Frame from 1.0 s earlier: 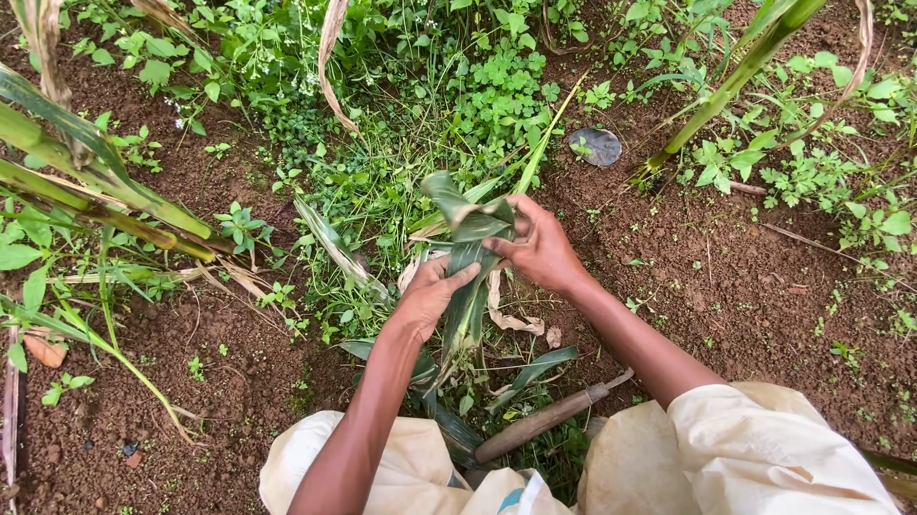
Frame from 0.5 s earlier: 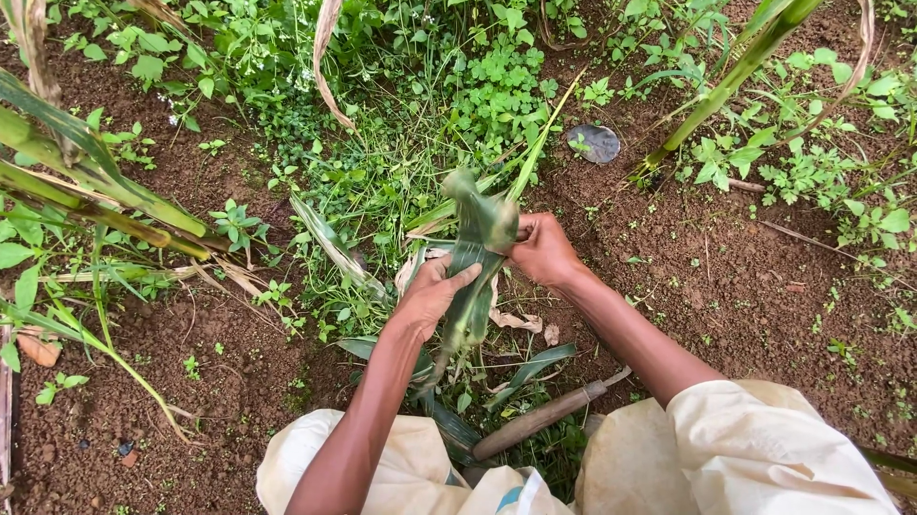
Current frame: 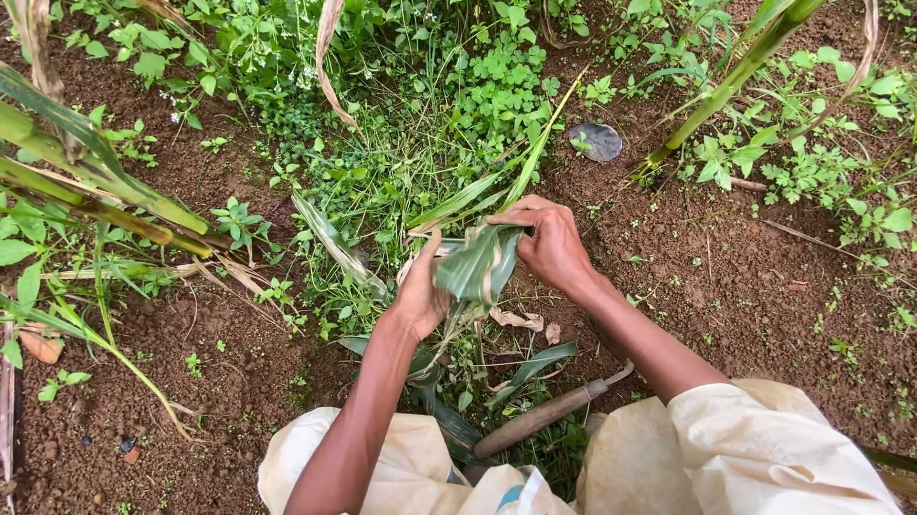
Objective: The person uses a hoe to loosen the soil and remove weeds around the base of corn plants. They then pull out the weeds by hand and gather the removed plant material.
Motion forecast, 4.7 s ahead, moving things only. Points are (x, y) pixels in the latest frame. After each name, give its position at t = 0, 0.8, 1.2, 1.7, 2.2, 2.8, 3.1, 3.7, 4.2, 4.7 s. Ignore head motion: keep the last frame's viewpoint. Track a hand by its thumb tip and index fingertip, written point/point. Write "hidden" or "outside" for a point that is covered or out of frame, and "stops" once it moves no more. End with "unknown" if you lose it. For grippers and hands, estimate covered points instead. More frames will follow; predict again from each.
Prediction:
folded green corn leaf: (476, 265) (466, 259) (471, 252) (462, 254) (377, 340) (340, 332) stops
long green corn leaf with brown streaks: (424, 368) (424, 368) (424, 368) (424, 368) (424, 368) (397, 320) (429, 294) (426, 248) (497, 243) (494, 277)
left hand: (444, 223)/(471, 247) (501, 278)/(470, 233) (507, 277)/(481, 255) (498, 287)/(469, 277) (372, 377)/(348, 372) (396, 308)/(403, 307) (423, 293)/(429, 293) (400, 247)/(397, 249) (480, 284)/(480, 316) (493, 266)/(489, 259)
right hand: (522, 236)/(491, 225) (496, 224)/(486, 226) (480, 241)/(478, 235) (485, 256)/(482, 246) (478, 256)/(470, 240) (482, 280)/(474, 265) (473, 273)/(468, 245) (498, 280)/(474, 247) (514, 234)/(482, 205) (512, 241)/(485, 225)

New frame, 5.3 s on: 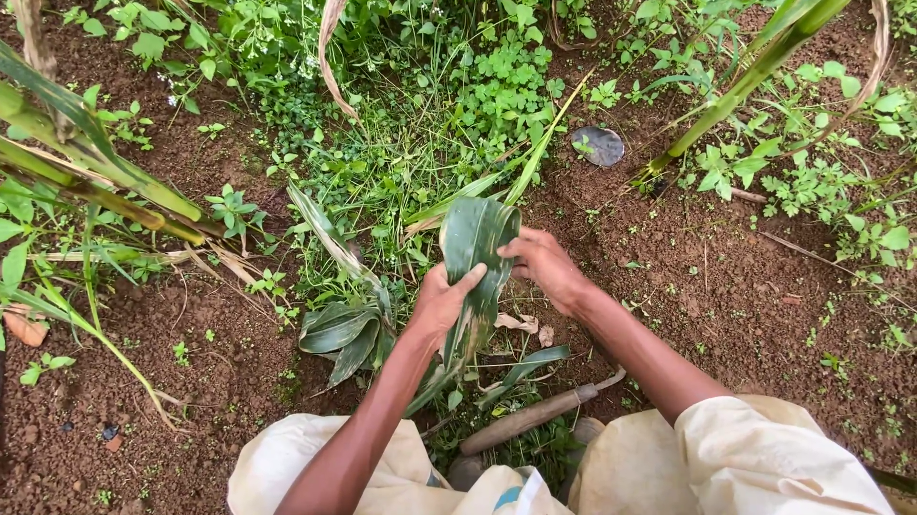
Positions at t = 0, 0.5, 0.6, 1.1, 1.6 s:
long green corn leaf with brown streaks: (477, 265) (492, 272) (499, 272) (513, 266) (515, 247)
left hand: (490, 269)/(486, 275) (515, 289)/(494, 282) (510, 295)/(499, 288) (510, 304)/(502, 302) (500, 267)/(496, 281)
right hand: (499, 245)/(488, 234) (496, 236)/(502, 220) (501, 231)/(504, 216) (513, 206)/(511, 200) (488, 238)/(495, 234)

